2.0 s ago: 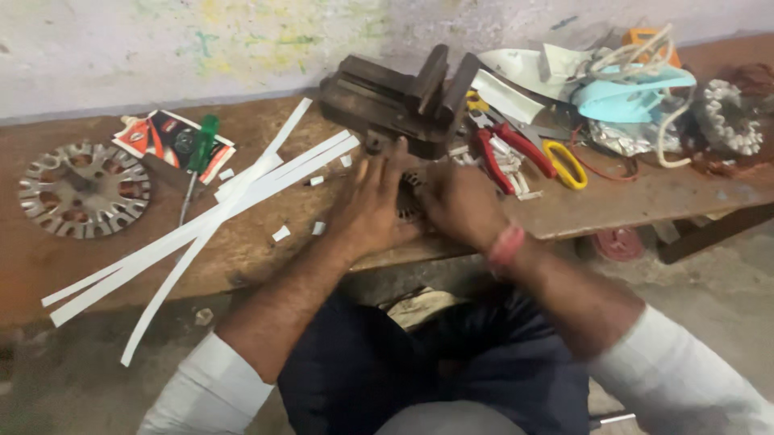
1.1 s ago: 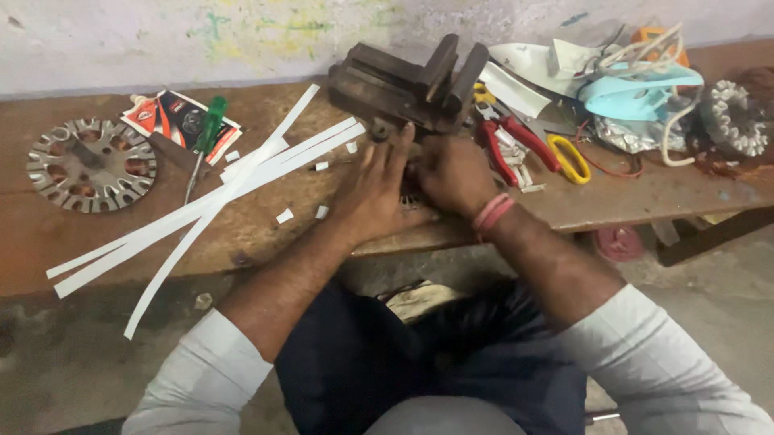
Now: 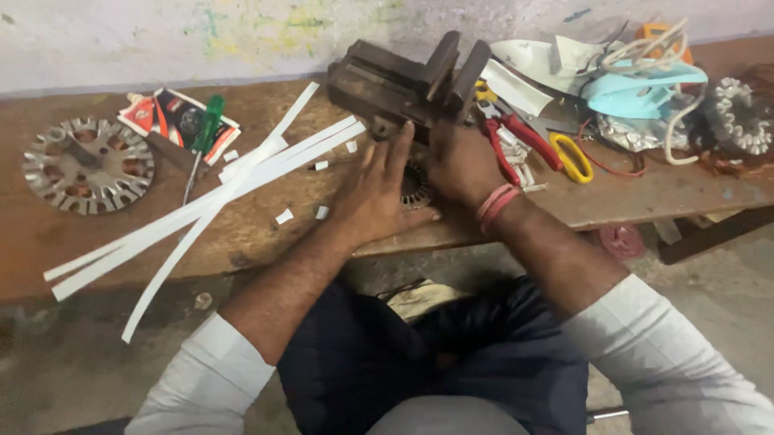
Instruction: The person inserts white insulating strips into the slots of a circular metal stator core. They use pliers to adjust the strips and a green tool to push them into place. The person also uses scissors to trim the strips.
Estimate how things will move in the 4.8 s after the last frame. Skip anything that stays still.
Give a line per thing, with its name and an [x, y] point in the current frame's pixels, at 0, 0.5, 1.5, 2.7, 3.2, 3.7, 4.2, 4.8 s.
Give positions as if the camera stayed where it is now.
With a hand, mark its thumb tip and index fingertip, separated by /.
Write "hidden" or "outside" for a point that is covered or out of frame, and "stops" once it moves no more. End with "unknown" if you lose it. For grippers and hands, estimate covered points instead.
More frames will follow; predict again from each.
small circular metal stator core: [414, 185] [414, 184] [407, 181] [412, 158] [415, 151] [425, 150] stops
left hand: [433, 219]/[405, 123] [431, 216]/[404, 119] [396, 176]/[369, 158] [417, 147]/[412, 121] [424, 141]/[419, 117] [437, 135]/[444, 126] [428, 136]/[438, 125] [435, 144]/[444, 132]
right hand: [428, 167]/[444, 162] [426, 164]/[437, 167] [486, 166]/[486, 160] [451, 219]/[434, 189] [440, 197]/[421, 167] [424, 197]/[414, 172] [435, 193]/[421, 165] [422, 192]/[412, 171]

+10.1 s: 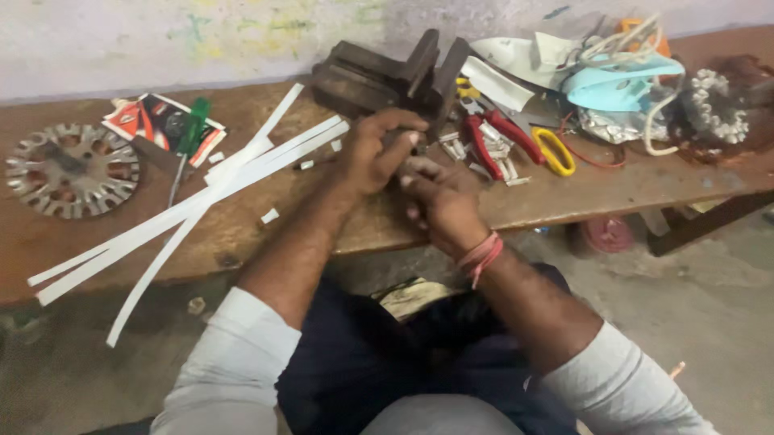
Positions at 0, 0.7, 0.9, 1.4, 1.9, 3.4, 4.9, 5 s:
left hand: [416, 134]/[425, 122] [417, 139]/[424, 127] [416, 140]/[423, 127] [417, 137]/[425, 124] [418, 136]/[425, 122] [420, 137]/[429, 123] [418, 139]/[403, 116] [426, 136]/[418, 111]
right hand: [402, 191]/[392, 170] [415, 188]/[405, 168] [409, 177]/[403, 152] [414, 182]/[398, 152] [416, 179]/[403, 159] [430, 185]/[412, 161] [441, 200]/[431, 182] [441, 204]/[428, 183]

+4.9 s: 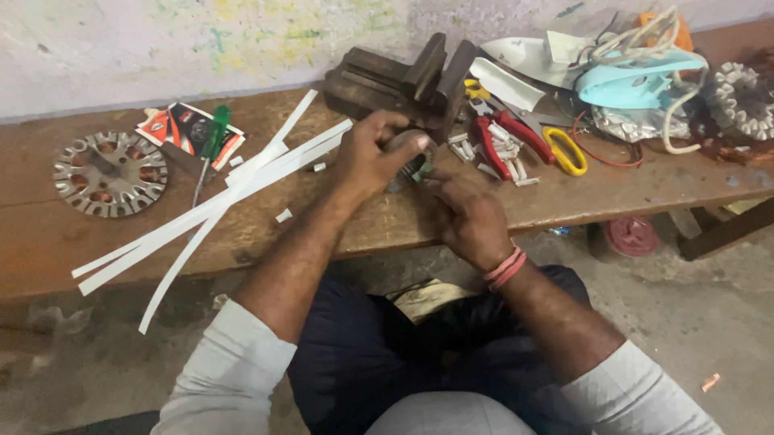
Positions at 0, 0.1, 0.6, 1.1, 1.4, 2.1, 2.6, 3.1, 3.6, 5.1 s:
small circular metal stator core: [408, 157] [410, 157] [419, 144] [421, 144] [422, 151] [418, 145] [414, 147] [414, 146] [412, 160] [388, 159]
flat green tool: [422, 170] [422, 171] hidden hidden hidden hidden hidden hidden hidden [429, 205]
left hand: [418, 145]/[406, 123] [425, 142]/[418, 118] [435, 133]/[437, 131] [438, 135]/[440, 133] [440, 134]/[443, 127] [432, 138]/[435, 132] [430, 139]/[433, 132] [427, 140]/[434, 130] [422, 146]/[429, 130] [385, 131]/[389, 130]
right hand: [440, 204]/[429, 186] [441, 208]/[426, 187] [433, 195]/[426, 176] [440, 192]/[424, 170] [418, 191]/[409, 172] [431, 191]/[418, 171] [423, 191]/[420, 171] [425, 187]/[411, 167] [456, 185]/[446, 172] [537, 129]/[542, 113]

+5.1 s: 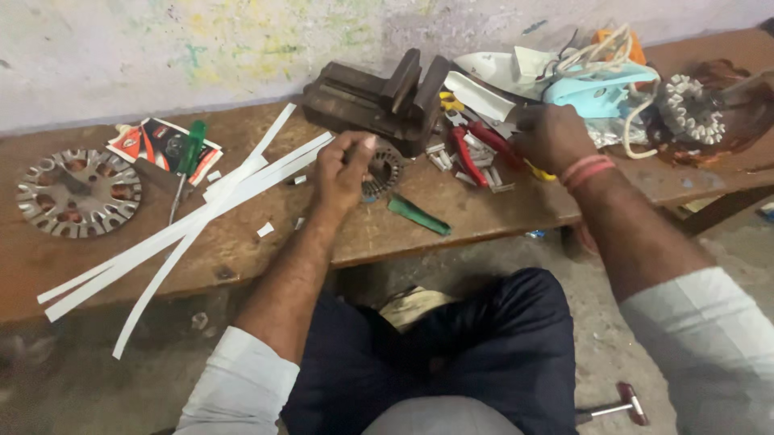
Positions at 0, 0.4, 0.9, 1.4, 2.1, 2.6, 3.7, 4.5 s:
yellow-handled scissors: [514, 130] [511, 119] [592, 77] [503, 173] [447, 231] [431, 186] [440, 231] [446, 236]
right hand: [517, 139]/[521, 124] [503, 130]/[515, 121] [569, 102]/[559, 86] [455, 173]/[457, 139] [446, 241]/[420, 205] [434, 207]/[411, 190] [427, 233]/[413, 207] [445, 244]/[410, 207]

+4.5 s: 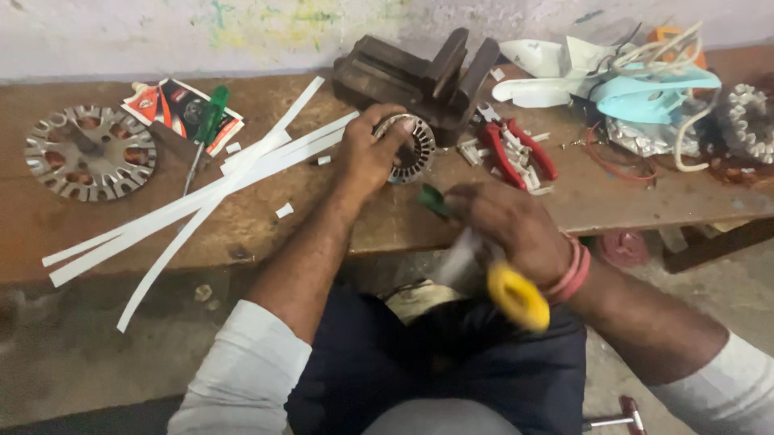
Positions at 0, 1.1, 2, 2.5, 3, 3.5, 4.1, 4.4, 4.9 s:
small circular metal stator core: [406, 146] [405, 148] [405, 146] [407, 143] [406, 146] [406, 142] [405, 163] [408, 165] [411, 150]
yellow-handled scissors: [479, 233] [456, 203] [460, 170] [491, 214] [470, 199] [472, 182] [555, 199] stops
left hand: [404, 127]/[402, 117] [412, 128]/[406, 114] [413, 128]/[406, 113] [410, 123]/[404, 112] [412, 122]/[410, 112] [411, 123]/[406, 106] [422, 156]/[415, 138] [428, 159]/[418, 141] [414, 131]/[414, 122]
right hand: [478, 241]/[445, 199] [460, 215]/[425, 181] [460, 183]/[445, 161] [475, 226]/[462, 185] [466, 200]/[434, 174] [461, 190]/[444, 157] [542, 191]/[543, 170] stops

